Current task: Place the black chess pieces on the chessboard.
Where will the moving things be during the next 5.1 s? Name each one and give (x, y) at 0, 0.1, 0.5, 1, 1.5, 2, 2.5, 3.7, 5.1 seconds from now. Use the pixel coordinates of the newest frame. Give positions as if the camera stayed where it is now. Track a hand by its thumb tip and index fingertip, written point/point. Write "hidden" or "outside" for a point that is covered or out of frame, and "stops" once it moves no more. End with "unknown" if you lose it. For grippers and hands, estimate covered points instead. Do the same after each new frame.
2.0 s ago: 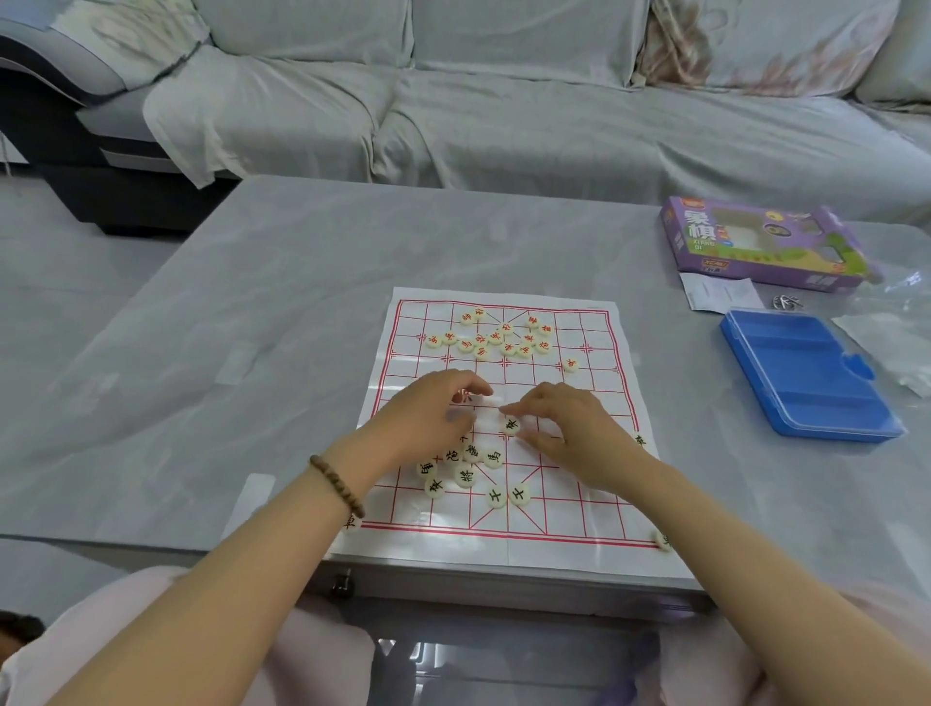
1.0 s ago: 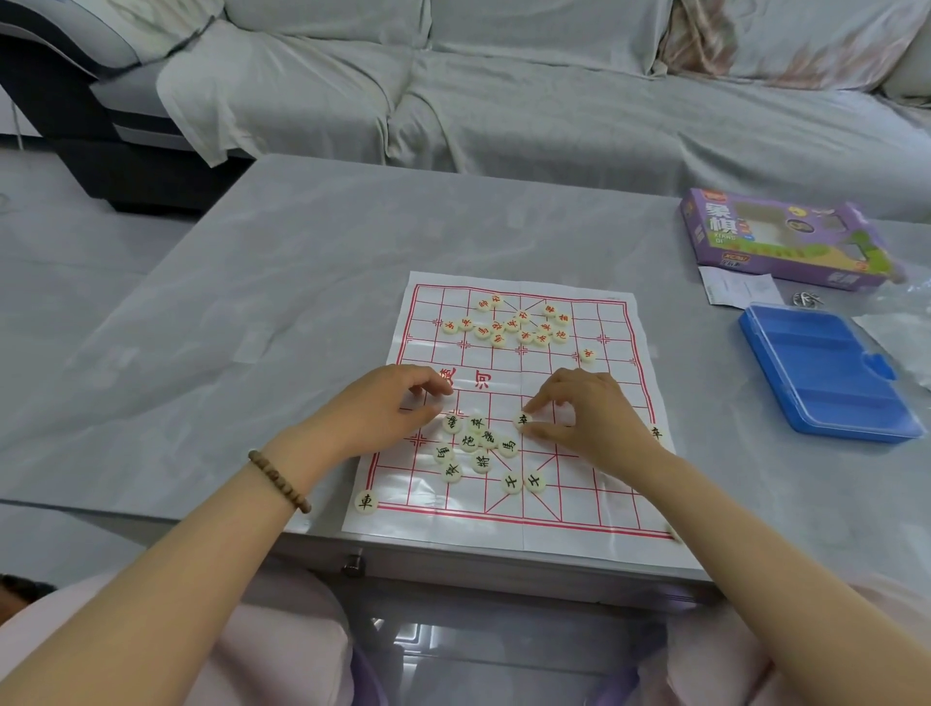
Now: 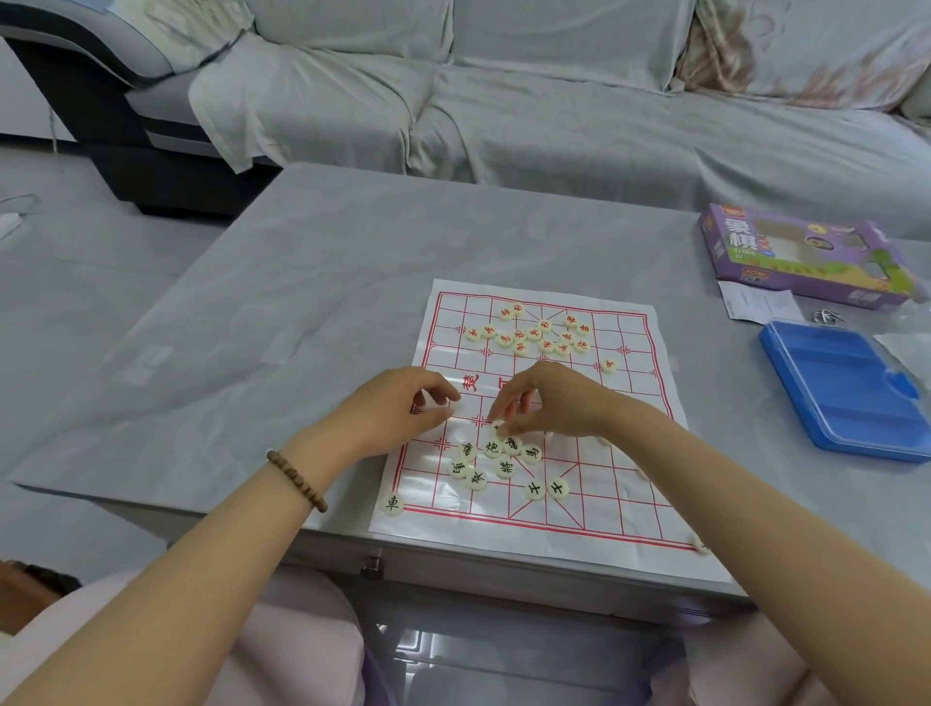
black soldier chess piece: (499, 431) (500, 431) (497, 432) (495, 421) (482, 417) stops
black cannon chess piece: (493, 448) (493, 448) (493, 448) (493, 448) (493, 448) (459, 416) (458, 416) (446, 415) (453, 436)
left hand: (453, 405)/(464, 396) (452, 402)/(462, 383) (452, 400)/(458, 375) (453, 402)/(460, 383) (444, 404)/(453, 385) (465, 423)/(471, 398) (469, 420)/(467, 400) (488, 424)/(485, 405) (452, 448)/(461, 413)
right hand: (495, 428)/(484, 417) (492, 423)/(484, 414) (493, 427)/(484, 417) (481, 430)/(482, 412) (470, 427)/(475, 408) (476, 426)/(477, 409) (475, 422)/(481, 409) (537, 433)/(535, 417) (515, 409)/(509, 393)

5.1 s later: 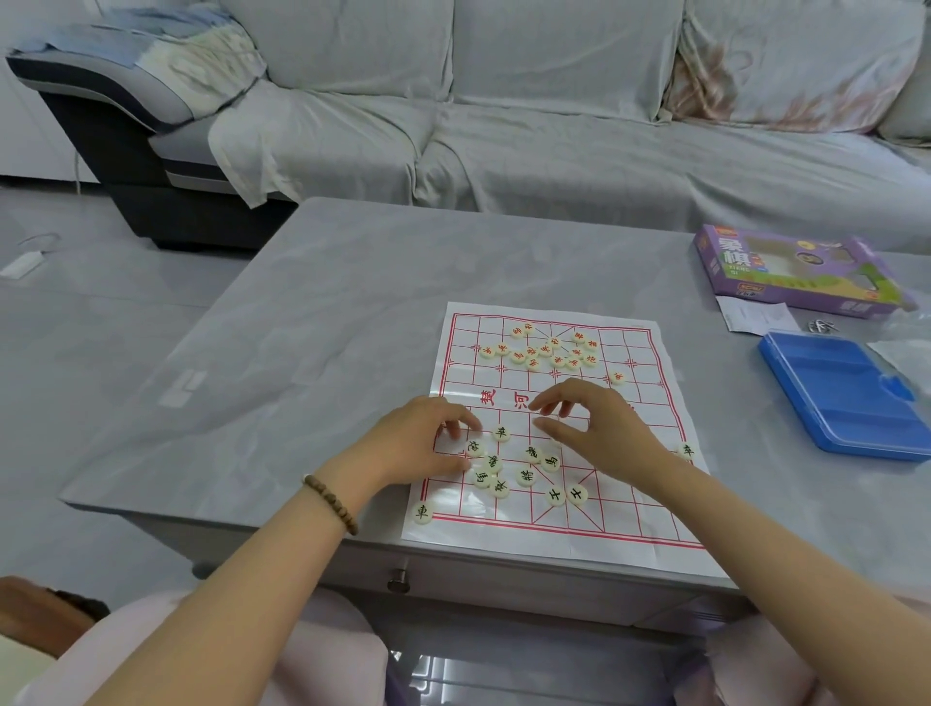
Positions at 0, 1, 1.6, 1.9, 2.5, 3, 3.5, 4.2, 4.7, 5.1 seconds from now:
black soldier chess piece: (500, 488) (500, 488) (500, 488) (514, 495) (442, 409) (439, 422) (438, 422) (438, 422) (438, 422) hidden
black horse chess piece: (483, 477) (483, 477) (488, 478) (503, 484) (503, 483) (503, 483) (503, 484) (462, 515) stops
left hand: (476, 459)/(482, 425) (470, 462)/(468, 438) (498, 488)/(492, 460) (521, 503)/(518, 466) (449, 414)/(447, 399) (446, 426)/(452, 396) (447, 425)/(446, 394) (440, 526)/(440, 484) (447, 507)/(441, 474) (487, 444)/(485, 426)
right hand: (534, 419)/(527, 405) (549, 419)/(542, 406) (579, 490)/(572, 475) (564, 487)/(559, 469) (548, 443)/(545, 433) (524, 431)/(518, 418) (490, 489)/(505, 465) (456, 520)/(451, 501) (461, 517)/(455, 494) (534, 447)/(533, 430)

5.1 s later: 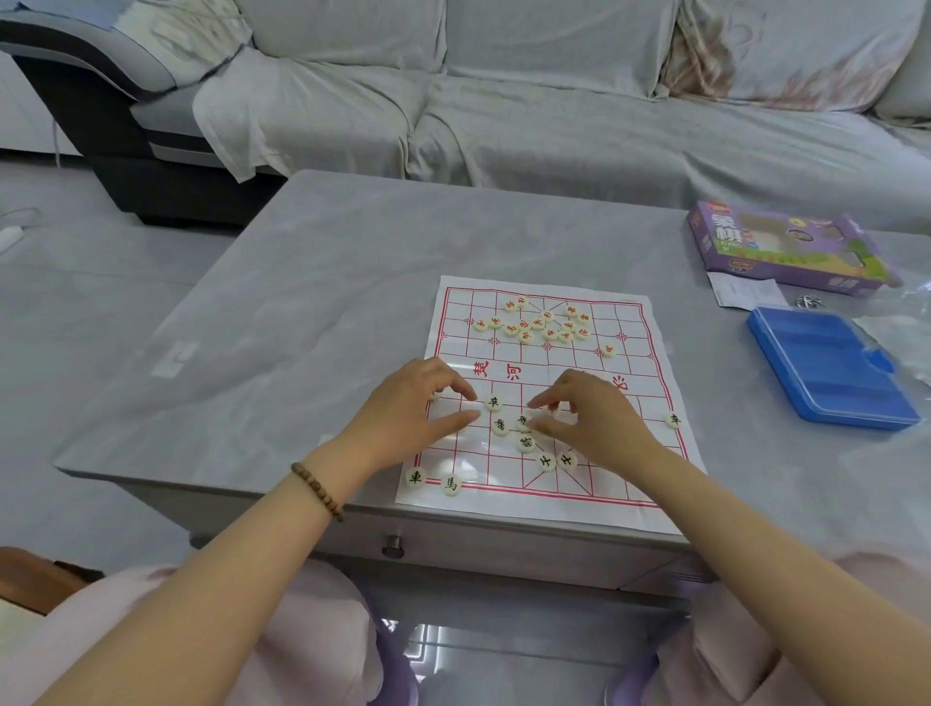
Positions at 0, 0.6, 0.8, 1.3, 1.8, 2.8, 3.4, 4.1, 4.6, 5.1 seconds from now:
black elephant chess piece: (524, 424) (499, 479) (499, 481) (489, 485) stops
black advisor chess piece: (547, 461) hidden hidden hidden hidden (531, 480) (526, 489) stops
black general chess piece: (527, 443) (527, 443) (527, 443) (527, 443) (527, 443) (527, 443) (527, 443) (527, 443) (551, 498) (579, 484)
left hand: (479, 412)/(478, 395) (478, 454)/(471, 429) (474, 482)/(471, 443) (468, 488)/(466, 452) (467, 489)/(461, 465) (511, 433)/(507, 418) (494, 427)/(493, 408) (511, 431)/(512, 409) (525, 465)/(523, 435) (538, 471)/(534, 440)
right hand: (525, 416)/(525, 400) (494, 482)/(484, 464) (491, 486)/(496, 455) (481, 487)/(482, 457) (483, 487)/(479, 466) (531, 478)/(523, 457) (523, 491)/(515, 470) (540, 445)/(539, 433) (534, 508)/(528, 477) (568, 478)/(574, 484)

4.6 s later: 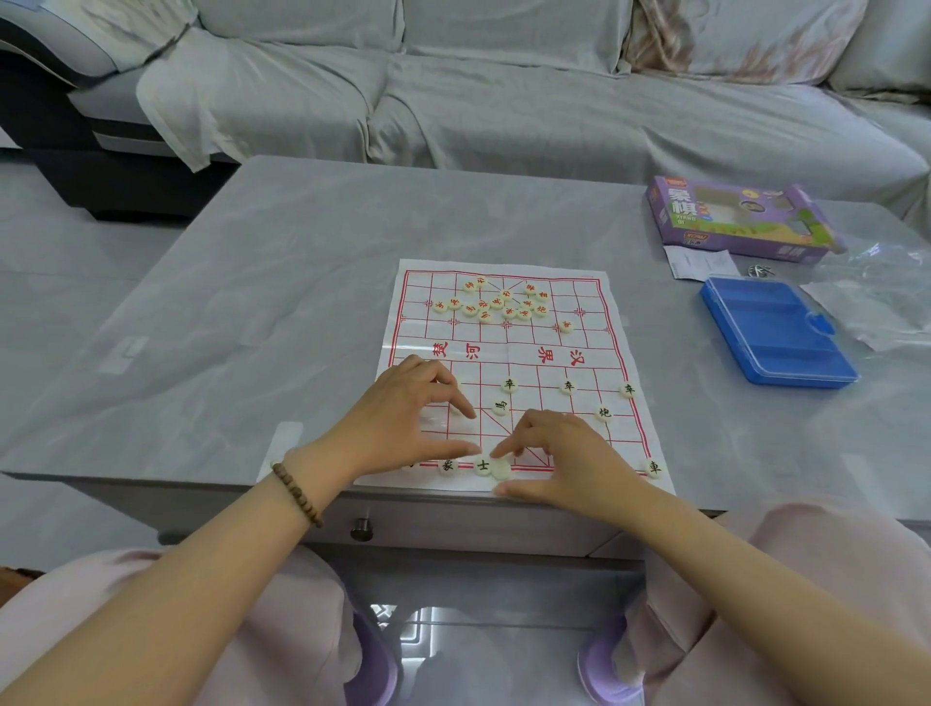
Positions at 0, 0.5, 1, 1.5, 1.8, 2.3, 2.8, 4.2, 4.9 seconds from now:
black general chess piece: (500, 469) (531, 455) (533, 463) (521, 467) stops
black advisor chess piece: hidden (524, 434) (524, 434) (524, 434) (524, 434) (534, 435) (553, 467) stops
black elephant chess piece: hidden hidden hidden hidden hidden hidden hidden (505, 391) (593, 468)
left hand: (480, 440)/(479, 412) (493, 446)/(491, 415) (493, 465)/(488, 439) (493, 470)/(490, 444) (494, 470)/(489, 444) (506, 439)/(494, 426) (531, 478)/(525, 444) (452, 393)/(452, 378) (562, 464)/(556, 432)
right hand: (490, 481)/(486, 452) (523, 451)/(531, 456) (526, 468)/(532, 450) (517, 474)/(516, 450) (515, 471)/(516, 452) (526, 440)/(524, 425) (548, 473)/(544, 450) (500, 396)/(496, 380) (588, 473)/(596, 454)

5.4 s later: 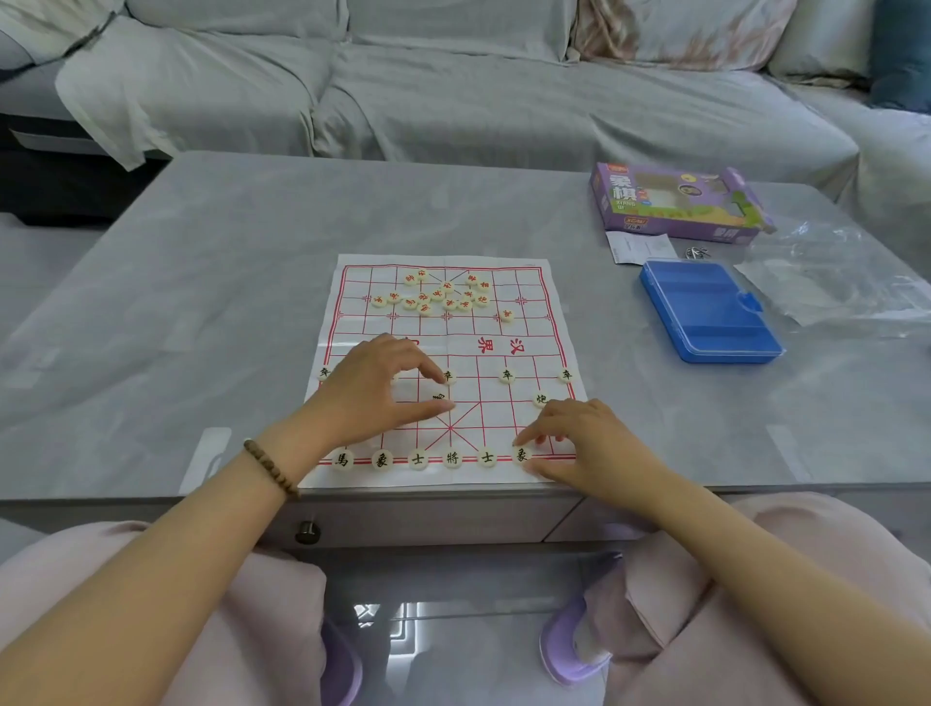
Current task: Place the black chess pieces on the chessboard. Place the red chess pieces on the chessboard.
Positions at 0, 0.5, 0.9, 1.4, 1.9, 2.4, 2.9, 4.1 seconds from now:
black horse chess piece: (439, 397) (439, 397) (451, 396) (560, 445) (556, 453) stops
red soldier chess piece: (506, 316) (506, 316) (506, 316) (506, 316) (506, 316) (506, 316) (506, 316) (548, 313)
left hand: (453, 401)/(449, 377) (411, 390)/(412, 371) (407, 378)/(409, 366) (531, 463)/(525, 429) (536, 460)/(533, 435) (538, 461)/(531, 437) (443, 324)/(432, 299) (482, 318)/(468, 288)
right hand: (522, 456)/(513, 437) (450, 404)/(441, 382) (444, 399)/(439, 384) (549, 451)/(552, 434) (554, 455)/(549, 434) (553, 457)/(550, 435) (536, 348)/(531, 333) (543, 313)/(539, 305)

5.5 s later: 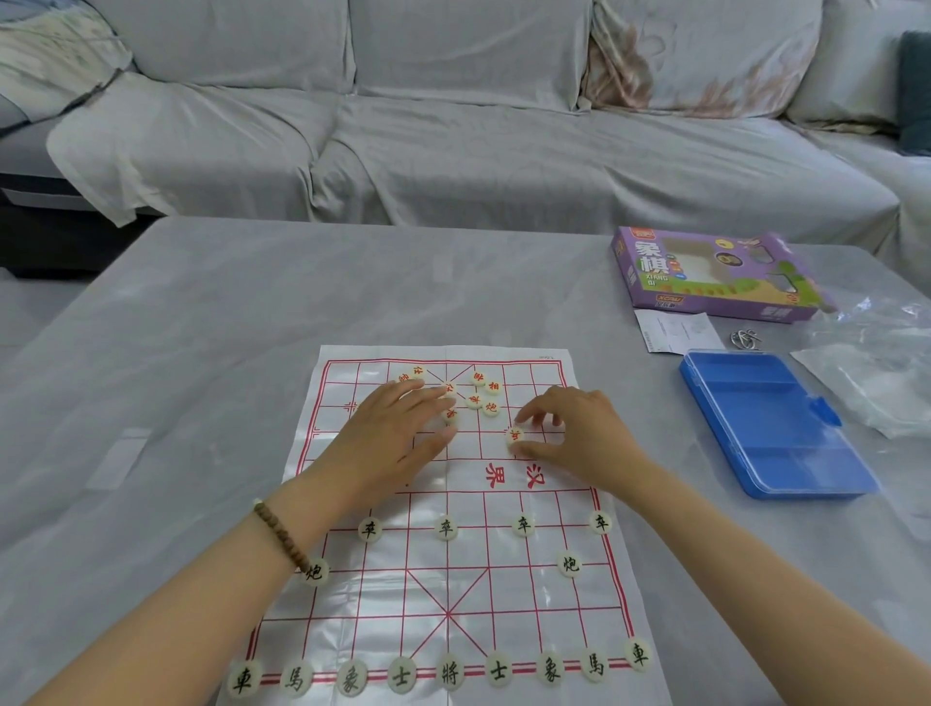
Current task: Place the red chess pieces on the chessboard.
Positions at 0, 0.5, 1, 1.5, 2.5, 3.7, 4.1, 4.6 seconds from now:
left hand: (454, 428)/(460, 391) (406, 396)/(409, 371) (379, 424)/(383, 390) (398, 416)/(400, 382) (425, 423)/(428, 395) (450, 420)/(440, 397) (402, 419)/(390, 372) (371, 402)/(365, 376)
right hand: (505, 440)/(512, 417) (504, 429)/(502, 414) (465, 431)/(450, 395) (447, 392)/(440, 365) (465, 400)/(466, 377) (502, 423)/(503, 403) (462, 368)/(462, 356) (420, 430)/(397, 411)

